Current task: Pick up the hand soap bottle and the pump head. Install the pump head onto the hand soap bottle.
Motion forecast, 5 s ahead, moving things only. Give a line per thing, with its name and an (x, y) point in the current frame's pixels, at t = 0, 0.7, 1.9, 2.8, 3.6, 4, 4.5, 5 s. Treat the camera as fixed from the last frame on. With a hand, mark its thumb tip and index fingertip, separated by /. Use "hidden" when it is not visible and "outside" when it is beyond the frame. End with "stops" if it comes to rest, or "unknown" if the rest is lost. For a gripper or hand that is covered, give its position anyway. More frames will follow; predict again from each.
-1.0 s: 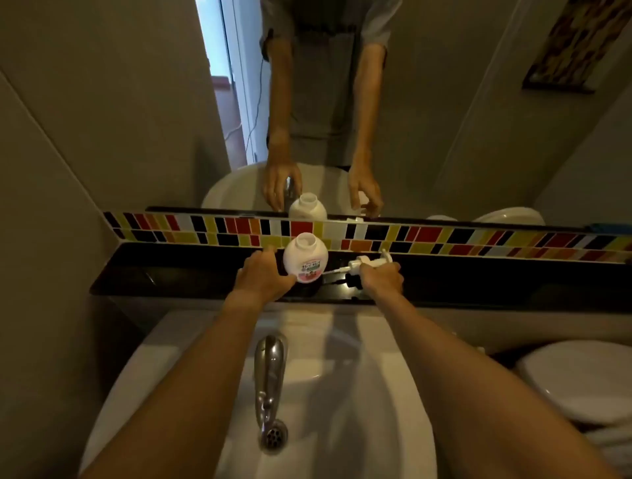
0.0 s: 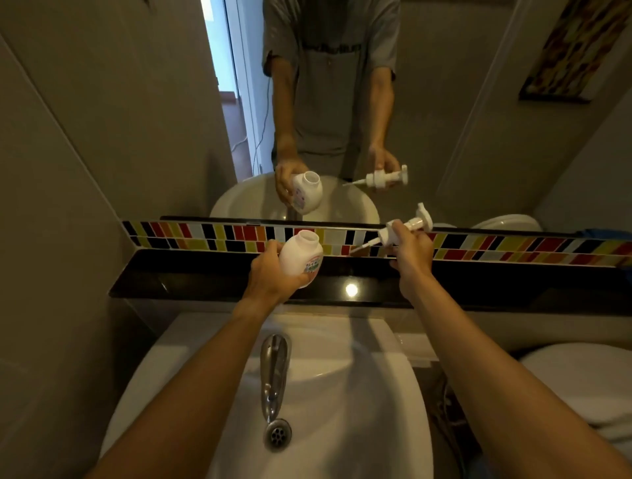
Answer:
white hand soap bottle: (301, 259) (319, 245) (298, 220) (288, 214) (302, 221) (297, 226) (292, 229) (289, 230)
white pump head: (397, 231) (360, 194) (340, 164) (334, 154) (347, 170) (341, 175) (337, 184) (331, 182)
left hand: (312, 277)/(290, 252) (336, 264)/(312, 225) (319, 226)/(288, 190) (312, 220)/(281, 183) (316, 222)/(291, 188) (307, 223)/(295, 201) (309, 235)/(282, 195) (306, 232)/(275, 199)
right hand: (396, 223)/(394, 225) (346, 201)/(347, 190) (326, 168)/(329, 171) (304, 157)/(318, 168) (333, 168)/(318, 177) (332, 177)/(308, 198) (326, 186)/(310, 188) (325, 182)/(309, 192)

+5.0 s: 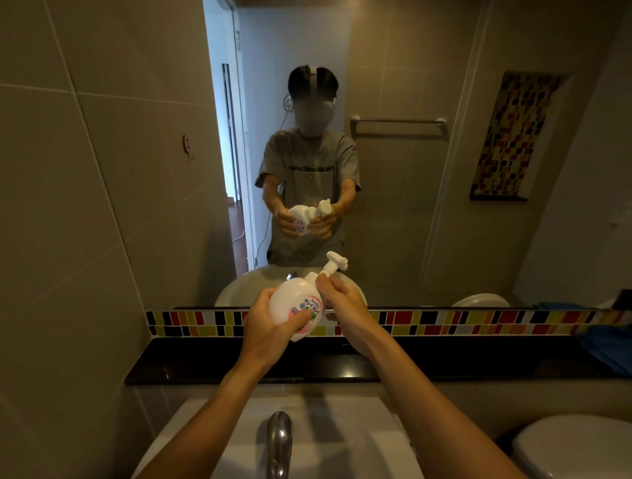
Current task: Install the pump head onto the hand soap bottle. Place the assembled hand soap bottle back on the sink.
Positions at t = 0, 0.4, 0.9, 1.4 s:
white hand soap bottle: (296, 308) (295, 310) (304, 316) (299, 325)
white pump head: (324, 274) (316, 270) (319, 274) (310, 280)
left hand: (309, 309)/(285, 287) (305, 309)/(288, 296) (308, 317)/(301, 306) (299, 322)/(298, 310)
right hand: (320, 274)/(309, 281) (343, 254)/(338, 245) (323, 257)/(317, 245) (314, 264)/(307, 250)

